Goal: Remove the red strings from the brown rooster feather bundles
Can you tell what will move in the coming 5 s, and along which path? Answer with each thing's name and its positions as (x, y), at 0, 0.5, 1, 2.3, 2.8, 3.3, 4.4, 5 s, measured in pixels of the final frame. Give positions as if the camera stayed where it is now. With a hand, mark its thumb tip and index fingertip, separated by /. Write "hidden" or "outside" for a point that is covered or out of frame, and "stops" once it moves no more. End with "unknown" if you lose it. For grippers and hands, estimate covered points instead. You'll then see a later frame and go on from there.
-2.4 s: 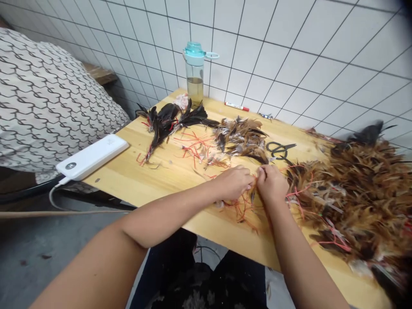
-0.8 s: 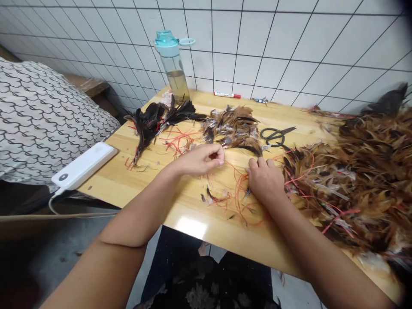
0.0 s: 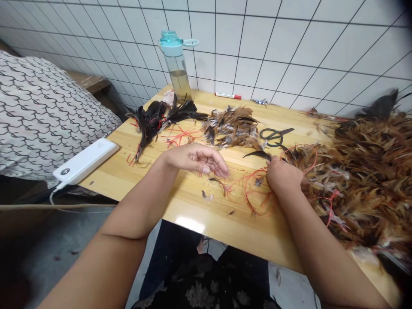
looped red string: (252, 189) (246, 188) (237, 187) (245, 205) (244, 205) hidden (246, 201) (246, 201)
small bunch of brown feathers: hidden hidden (217, 181) (240, 164) (238, 162) hidden (260, 152) (253, 156)
left hand: (216, 175)/(226, 170) (231, 181)/(237, 179) (219, 165)/(219, 161) (243, 160)/(236, 158) (224, 139)/(222, 142) (219, 146)/(222, 146) (249, 132)/(245, 134) (257, 149)/(249, 147)
right hand: (269, 162)/(273, 165) (254, 167)/(252, 163) (240, 176)/(243, 179) (237, 169)/(235, 167) (242, 164)/(241, 171) unknown

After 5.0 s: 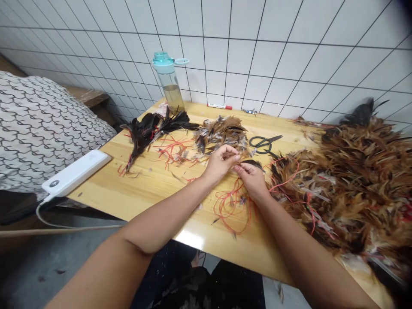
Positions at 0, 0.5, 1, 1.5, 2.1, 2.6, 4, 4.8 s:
small bunch of brown feathers: (238, 163) (239, 164) (243, 159) (242, 160) (238, 162) (234, 161) (245, 163) (235, 174)
left hand: (243, 157)/(236, 154) (233, 145)/(229, 148) (225, 142)/(222, 145) (242, 158)/(234, 159) (245, 168)/(237, 171) (245, 164)/(239, 163) (231, 153)/(232, 152) (242, 150)/(243, 152)
right hand: (234, 166)/(235, 171) (234, 166)/(235, 170) (238, 164)/(241, 168) (240, 161)/(238, 170) (239, 167)/(239, 177) (238, 170)/(235, 173) (238, 173)/(237, 183) (229, 182)/(232, 190)

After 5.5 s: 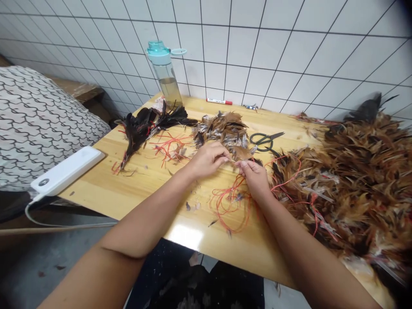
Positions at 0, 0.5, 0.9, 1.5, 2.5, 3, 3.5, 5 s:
small bunch of brown feathers: (242, 156) (238, 162) (238, 166) (248, 155) (243, 154) (258, 151) (257, 148) (241, 156)
left hand: (226, 157)/(228, 160) (230, 160)/(231, 164) (232, 159)/(234, 162) (239, 168)/(235, 170) (240, 161)/(237, 157) (229, 155)/(226, 157) (231, 148)/(241, 147) (241, 159)/(235, 158)
right hand: (240, 161)/(237, 167) (232, 167)/(236, 177) (231, 168)/(236, 176) (243, 158)/(244, 166) (237, 161)/(238, 168) (251, 154)/(250, 163) (252, 155)/(251, 162) (236, 164)/(236, 171)

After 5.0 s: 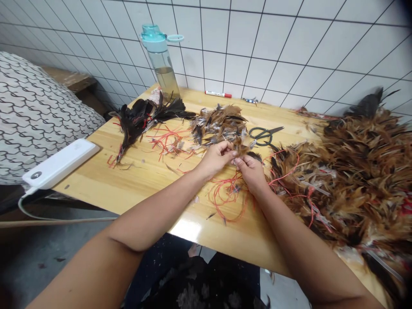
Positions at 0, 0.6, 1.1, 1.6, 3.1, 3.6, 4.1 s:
small bunch of brown feathers: (240, 150) (232, 154) (230, 147) (234, 149) (238, 150) (247, 145) (239, 147)
left hand: (241, 153)/(234, 152) (244, 161)/(239, 160) (240, 154)/(234, 153) (243, 159)/(236, 157) (231, 147)/(229, 151) (239, 152)/(236, 149) (242, 154)/(232, 158)

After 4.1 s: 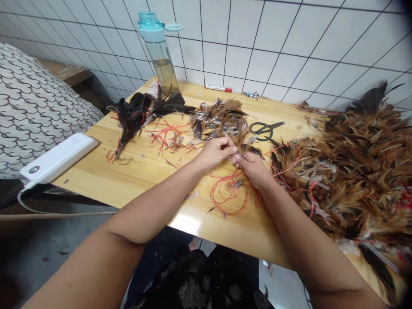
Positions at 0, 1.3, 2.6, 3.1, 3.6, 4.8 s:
small bunch of brown feathers: (239, 141) (228, 138) (237, 141) stops
left hand: (242, 149)/(232, 152) (240, 144)/(231, 152) (243, 153)/(236, 155) (242, 151)/(234, 152) (236, 155)/(233, 153) (242, 156)/(232, 155)

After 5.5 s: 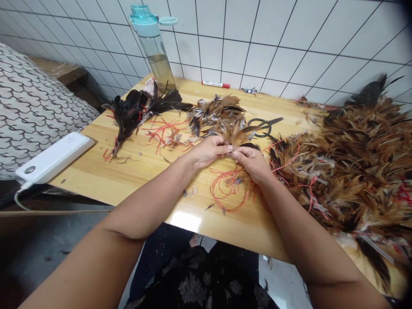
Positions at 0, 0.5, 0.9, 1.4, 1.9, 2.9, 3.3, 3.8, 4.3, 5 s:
small bunch of brown feathers: (234, 136) (237, 138) (239, 137) (240, 135) (246, 134) (241, 134) (242, 134) (243, 133) (243, 133) (240, 133)
left hand: (237, 150)/(231, 150) (240, 153)/(233, 154) (199, 121)/(199, 123) (193, 128)/(194, 130) (235, 140)/(229, 137) (202, 126)/(204, 128) (209, 133)/(210, 134) (216, 129)/(214, 127) (220, 131)/(216, 131) (234, 146)/(229, 142)
right hand: (231, 153)/(232, 158) (229, 154)/(231, 161) (234, 149)/(236, 158) (236, 148)/(236, 157) (239, 146)/(236, 154) (237, 146)/(236, 153) (238, 145)/(237, 153) (238, 145)/(237, 152) (238, 145)/(237, 153) (234, 148)/(237, 157)

